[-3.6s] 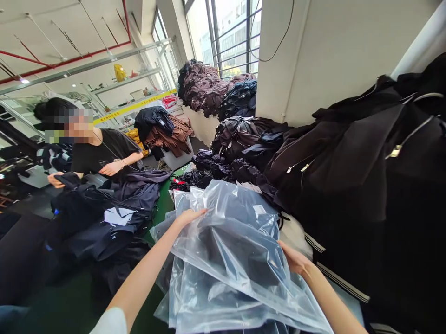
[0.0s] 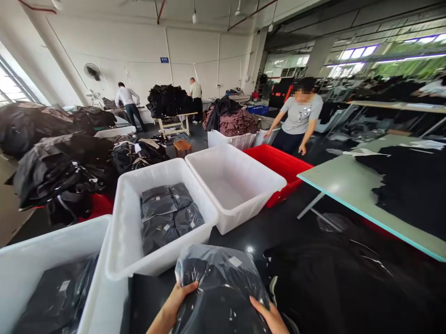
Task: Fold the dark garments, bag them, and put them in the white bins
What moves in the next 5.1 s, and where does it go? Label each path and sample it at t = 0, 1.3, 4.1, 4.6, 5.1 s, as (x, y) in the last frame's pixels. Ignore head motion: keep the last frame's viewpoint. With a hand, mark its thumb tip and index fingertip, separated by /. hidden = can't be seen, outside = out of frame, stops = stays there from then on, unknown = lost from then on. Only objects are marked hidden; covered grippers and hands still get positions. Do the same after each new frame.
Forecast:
stack of dark garments in clear plastic bags: (220, 291) (246, 198) (269, 178) (294, 157) (277, 160)
left hand: (199, 280)/(200, 278) (232, 193)/(234, 192) (262, 171)/(262, 174) (288, 149)/(285, 153) unknown
right hand: (254, 297)/(251, 295) (249, 184)/(249, 186) (285, 165)/(282, 165) (305, 146)/(302, 148) (291, 159)/(291, 160)

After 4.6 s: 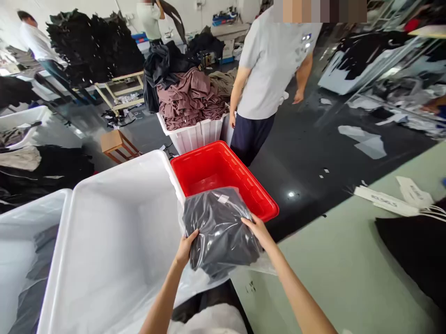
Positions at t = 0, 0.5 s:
stack of dark garments in clear plastic bags: (220, 232) (215, 201)
right hand: (242, 219)/(240, 212) (234, 207)/(240, 201)

